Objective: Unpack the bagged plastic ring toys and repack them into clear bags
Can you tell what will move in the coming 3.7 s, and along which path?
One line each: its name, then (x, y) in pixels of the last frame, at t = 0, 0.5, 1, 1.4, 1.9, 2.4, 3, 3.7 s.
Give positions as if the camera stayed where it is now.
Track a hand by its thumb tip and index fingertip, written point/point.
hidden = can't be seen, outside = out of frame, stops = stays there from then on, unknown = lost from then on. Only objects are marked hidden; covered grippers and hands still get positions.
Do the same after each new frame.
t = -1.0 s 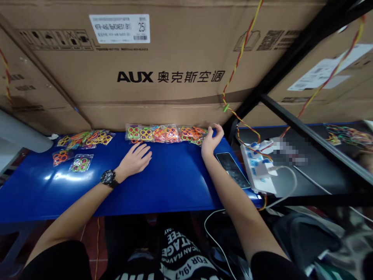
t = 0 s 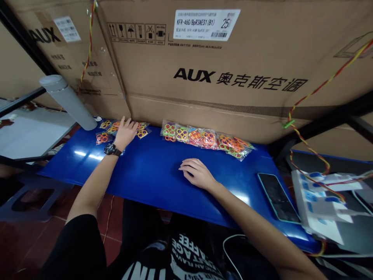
small clear bag of yellow rings: hidden (189, 171) (194, 173) (197, 175) (197, 174) (199, 171) (203, 164) (200, 162)
small clear bag of red-orange rings: hidden hidden hidden (188, 170) (191, 164) (188, 162) (187, 164) (181, 170)
left hand: (137, 130)/(140, 124) (176, 168)/(187, 165) (183, 170)/(195, 167) (189, 180)/(195, 167) (187, 168)/(191, 160) (185, 174)/(190, 156) (186, 172)/(190, 154) (191, 162)/(191, 151)
right hand: (184, 171)/(178, 171) (202, 153)/(199, 152) (201, 154)/(197, 154) (201, 152)/(198, 152) (201, 159)/(201, 157) (201, 166)/(203, 167) (207, 161)/(202, 155) (205, 156)/(204, 154)

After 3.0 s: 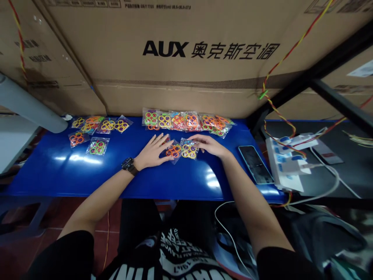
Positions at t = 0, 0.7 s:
small clear bag of red-orange rings: (173, 152) (168, 159)
left hand: (173, 160)/(174, 142) (176, 149)/(175, 139)

